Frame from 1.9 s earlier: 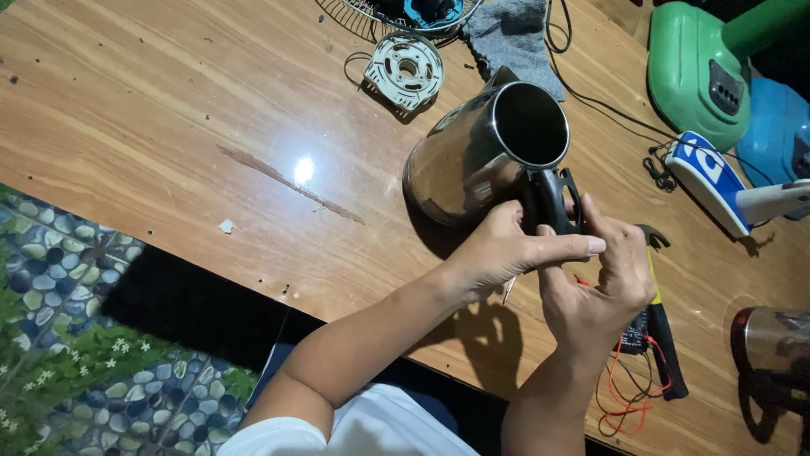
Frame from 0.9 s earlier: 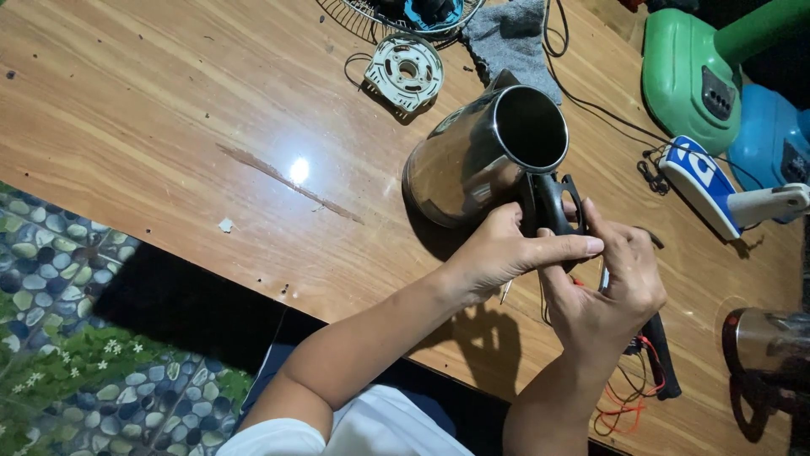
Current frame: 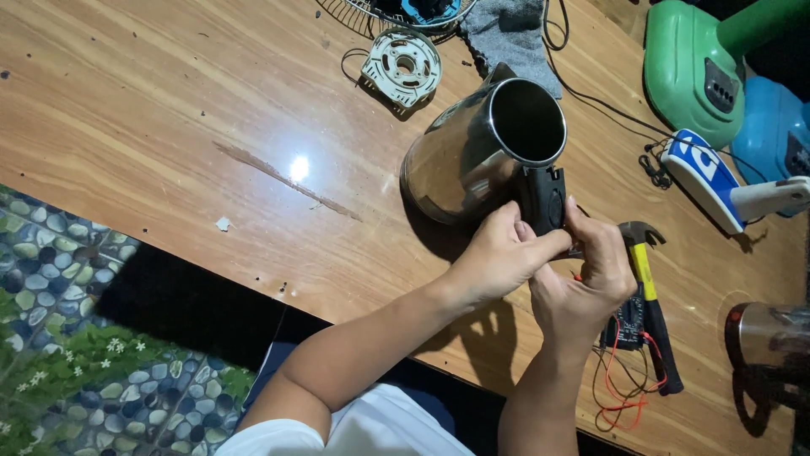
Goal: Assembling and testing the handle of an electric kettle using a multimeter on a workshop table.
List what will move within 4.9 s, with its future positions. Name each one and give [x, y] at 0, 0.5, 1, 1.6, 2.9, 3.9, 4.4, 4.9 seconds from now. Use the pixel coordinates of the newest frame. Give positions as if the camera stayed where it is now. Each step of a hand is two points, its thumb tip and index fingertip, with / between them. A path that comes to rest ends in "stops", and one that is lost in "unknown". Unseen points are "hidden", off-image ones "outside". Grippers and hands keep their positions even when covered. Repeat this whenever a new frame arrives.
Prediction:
stainless steel electric kettle: [482, 151] [483, 151] [481, 152] [475, 152] [454, 155] [455, 169] [458, 162] [460, 164]
left hand: [582, 238]/[555, 238] [579, 250]/[557, 237] [572, 249]/[555, 250] [551, 236]/[538, 242] [564, 211]/[548, 216] [558, 272]/[542, 248] [513, 273]/[509, 278] [513, 280]/[511, 278]
right hand: [522, 223]/[567, 200] [532, 221]/[567, 198] [536, 234]/[571, 202] [532, 229]/[566, 168] [474, 65]/outside [540, 265]/[576, 241] [539, 235]/[569, 211] [535, 230]/[568, 203]

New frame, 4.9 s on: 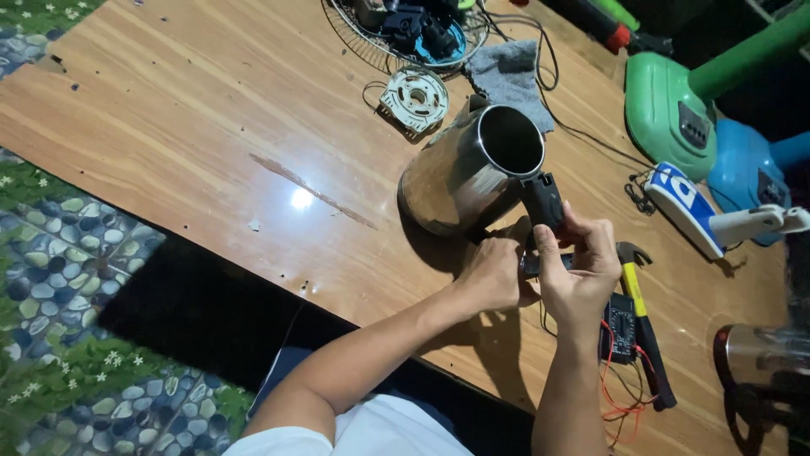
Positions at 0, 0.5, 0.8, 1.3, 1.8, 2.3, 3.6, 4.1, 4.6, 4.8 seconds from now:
left hand: [520, 273]/[517, 272] [524, 271]/[524, 241] [529, 204]/[558, 209] [514, 180]/[561, 204] [509, 181]/[557, 202] [520, 176]/[558, 200] [510, 190]/[558, 192] [524, 192]/[546, 183] [546, 188]/[556, 231] [543, 190]/[556, 227]
right hand: [539, 225]/[567, 201] [548, 217]/[576, 190] [548, 221]/[575, 194] [549, 225]/[574, 199] [550, 223]/[572, 191] [553, 225]/[569, 192] [556, 235]/[570, 198] [545, 229]/[561, 194] [536, 241]/[571, 197] [551, 242]/[574, 205]

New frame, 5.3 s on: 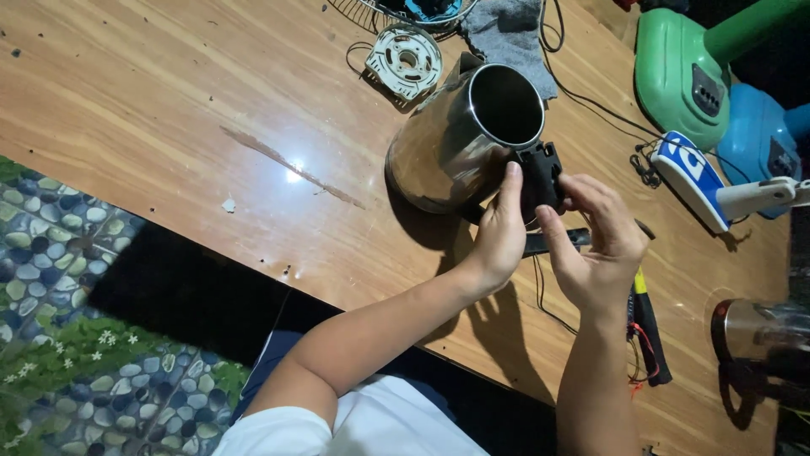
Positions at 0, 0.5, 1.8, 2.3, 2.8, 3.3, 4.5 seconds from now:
black plastic handle top cover: [543, 176] [544, 178] [524, 247] stops
left hand: [524, 156]/[541, 167] [514, 165]/[537, 166] [505, 163]/[566, 176] [506, 159]/[554, 171] [512, 152]/[544, 168] [526, 166]/[560, 169] [508, 170]/[534, 161]
right hand: [538, 206]/[567, 172] [534, 201]/[559, 171] [549, 226]/[573, 203] [547, 205]/[559, 190] [546, 203]/[548, 177] [546, 193]/[550, 177] [552, 195]/[550, 180]

